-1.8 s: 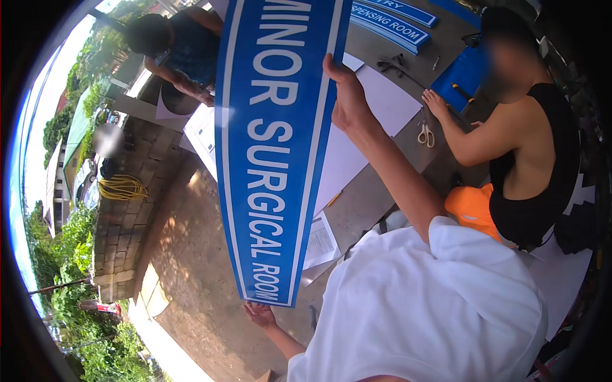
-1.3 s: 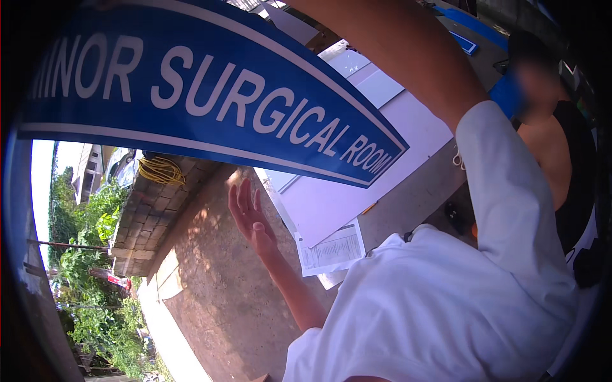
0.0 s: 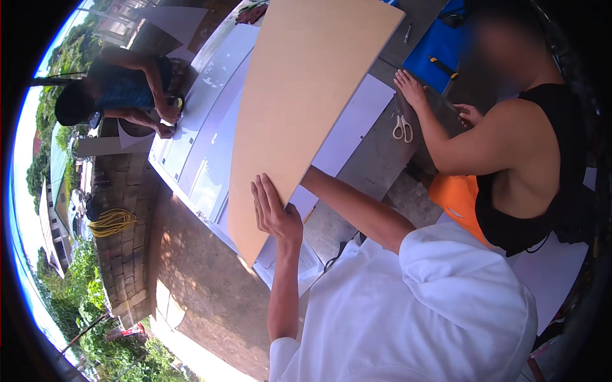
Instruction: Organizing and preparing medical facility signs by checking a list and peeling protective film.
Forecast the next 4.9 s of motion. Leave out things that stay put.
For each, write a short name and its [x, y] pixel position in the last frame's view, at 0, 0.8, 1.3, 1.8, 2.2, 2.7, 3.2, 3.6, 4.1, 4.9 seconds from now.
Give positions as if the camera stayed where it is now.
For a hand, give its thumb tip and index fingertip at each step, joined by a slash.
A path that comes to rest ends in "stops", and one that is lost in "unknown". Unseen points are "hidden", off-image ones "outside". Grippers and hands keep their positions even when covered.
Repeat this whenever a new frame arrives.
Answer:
blue MINOR SURGICAL ROOM sign with tan backing: [296, 110] [313, 134] [308, 150] [301, 159] [279, 180] [283, 183] stops
printed paper checklist: [304, 265] [304, 265] [304, 265] [304, 265] [304, 265] [304, 265] [304, 265] [290, 264] stops
left hand: [274, 204]/[260, 175] [321, 165]/[322, 146] [332, 169]/[323, 155] [274, 238]/[262, 244] [265, 247]/[253, 259] [268, 244]/[255, 252] [265, 249]/[252, 257] [293, 270]/[282, 279] [306, 264]/[285, 283] [294, 271]/[281, 277]
right hand: [267, 137]/[256, 125] [380, 91]/[381, 93] [378, 99]/[380, 108] [376, 104]/[389, 98] [322, 184]/[320, 178] outside/[272, 375] [272, 351]/[273, 344] [376, 214]/[376, 212] [343, 248]/[322, 235] [339, 289]/[320, 273]

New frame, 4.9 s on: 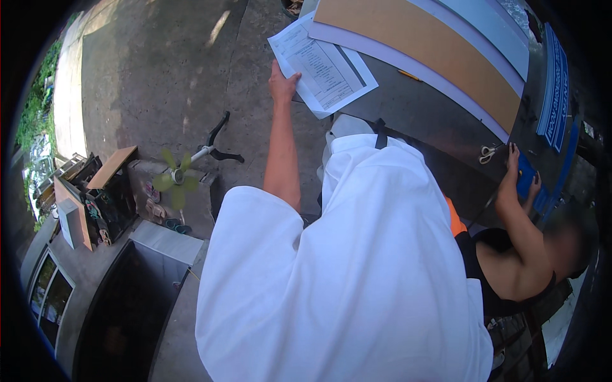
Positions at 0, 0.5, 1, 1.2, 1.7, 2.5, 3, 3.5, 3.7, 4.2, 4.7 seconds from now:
blue MINOR SURGICAL ROOM sign with tan backing: [440, 42] [440, 42] [440, 42] [440, 42] [440, 42] [461, 63] [474, 67] [449, 59] [454, 56] [509, 58] [463, 39]
left hand: [299, 74]/[278, 61] [298, 75]/[282, 64] [298, 74]/[281, 65] [301, 56]/[278, 45] [330, 29]/[300, 23] [295, 23]/[275, 33] [288, 17]/[277, 28] [279, 16]/[259, 22] [275, 7]/[263, 15] outside outside
right hand: [518, 189]/[504, 152] [517, 198]/[502, 159] [519, 197]/[504, 156] [470, 192]/[470, 167] [441, 161]/[440, 159] [495, 133]/[499, 135] [505, 134]/[501, 139] [488, 138]/[484, 141] [488, 138]/[485, 141] [536, 134]/[534, 139] [527, 87]/[528, 96]

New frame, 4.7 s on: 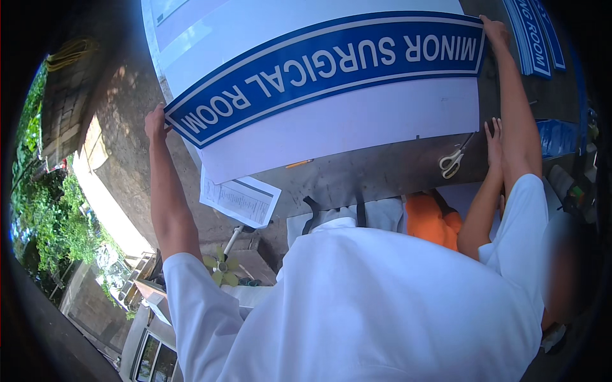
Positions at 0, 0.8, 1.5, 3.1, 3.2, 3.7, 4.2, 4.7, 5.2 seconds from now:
blue MINOR SURGICAL ROOM sign with tan backing: [325, 65] [339, 63] [335, 62] [314, 62] [314, 68] [309, 76] [310, 74] [317, 75] [334, 70]
left hand: [162, 102]/[163, 110] [161, 96]/[165, 101] [165, 99]/[170, 105] [170, 110]/[184, 106] [167, 112]/[182, 108] [169, 109]/[183, 107] [161, 111]/[182, 105] [157, 116]/[177, 107] [161, 112]/[178, 107]
right hand: [480, 16]/[490, 26] [492, 24]/[486, 25] [472, 16]/[469, 23] [485, 19]/[480, 24] [482, 20]/[471, 26] [476, 26]/[476, 32] [477, 24]/[481, 29] [467, 18]/[475, 22] [471, 20]/[477, 24]

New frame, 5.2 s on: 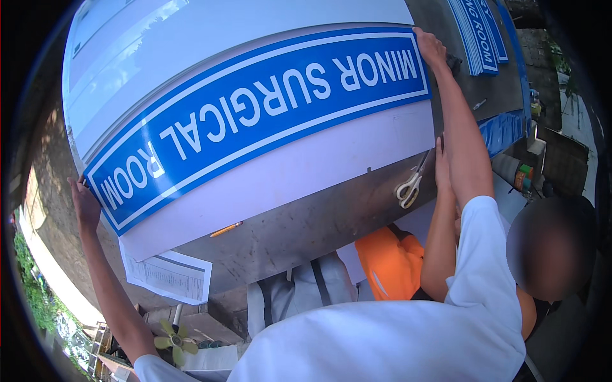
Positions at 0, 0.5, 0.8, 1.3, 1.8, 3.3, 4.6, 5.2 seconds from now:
blue MINOR SURGICAL ROOM sign with tan backing: [253, 105] [255, 106] [231, 117] [240, 111] [221, 197] [185, 212] stops
yellow pencil: [226, 229] [226, 229] [226, 229] [226, 229] hidden [187, 288] [146, 288] [159, 285]
left hand: [70, 181]/[88, 172] [73, 173]/[95, 163] [64, 189]/[85, 176] [60, 219]/[70, 194] [112, 284]/[115, 268] [176, 293]/[180, 282] [141, 299]/[141, 297] [158, 291]/[155, 284]
right hand: [411, 26]/[415, 31] [428, 31]/[424, 36] [404, 28]/[406, 32] [463, 30]/[449, 28] [475, 105]/[461, 95] [220, 248]/[216, 231] [203, 267]/[195, 250] [205, 268]/[196, 251]

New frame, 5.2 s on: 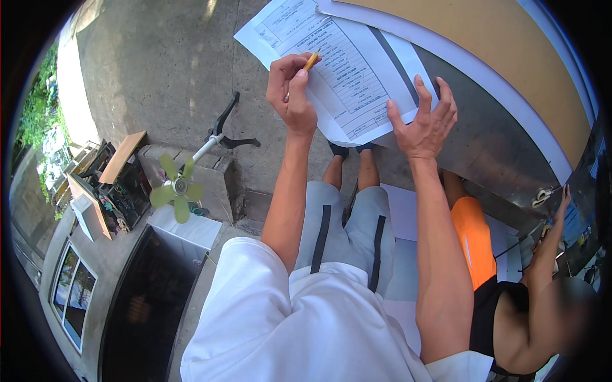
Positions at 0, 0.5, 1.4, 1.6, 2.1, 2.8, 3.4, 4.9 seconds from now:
yellow pencil: [306, 67] [311, 73] [311, 52] [312, 51] [324, 68] [327, 81] hidden hidden
left hand: [300, 71]/[308, 58] [299, 78]/[310, 71] [299, 65]/[310, 58] [301, 64]/[311, 57] [307, 74]/[323, 68] [311, 86]/[328, 84] [388, 362]/[383, 353] [445, 313]/[439, 345]

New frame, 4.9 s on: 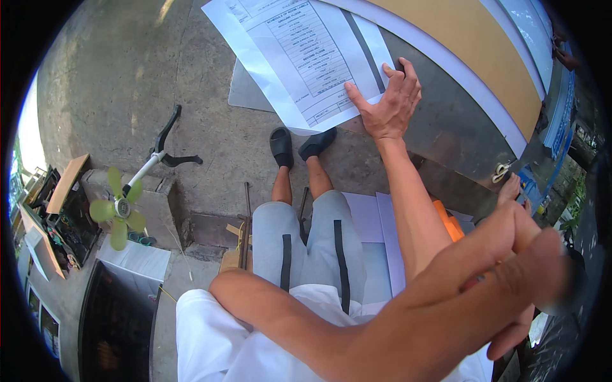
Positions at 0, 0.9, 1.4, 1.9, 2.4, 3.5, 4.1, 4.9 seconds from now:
blue MINOR SURGICAL ROOM sign with tan backing: [473, 43] [473, 43] [473, 43] [473, 43] [473, 43] [439, 16] [442, 19] outside
yellow pencil: hidden [235, 20] [254, 2] outside outside hidden hidden outside
left hand: [542, 228]/[531, 283] [246, 9]/[257, 5] outside outside outside outside outside outside
right hand: [339, 83]/[380, 65] [344, 85]/[382, 66] [345, 86]/[384, 68] [343, 86]/[380, 66] [342, 89]/[376, 68] [517, 124]/[517, 132] [519, 128]/[514, 134] [387, 364]/[339, 361]

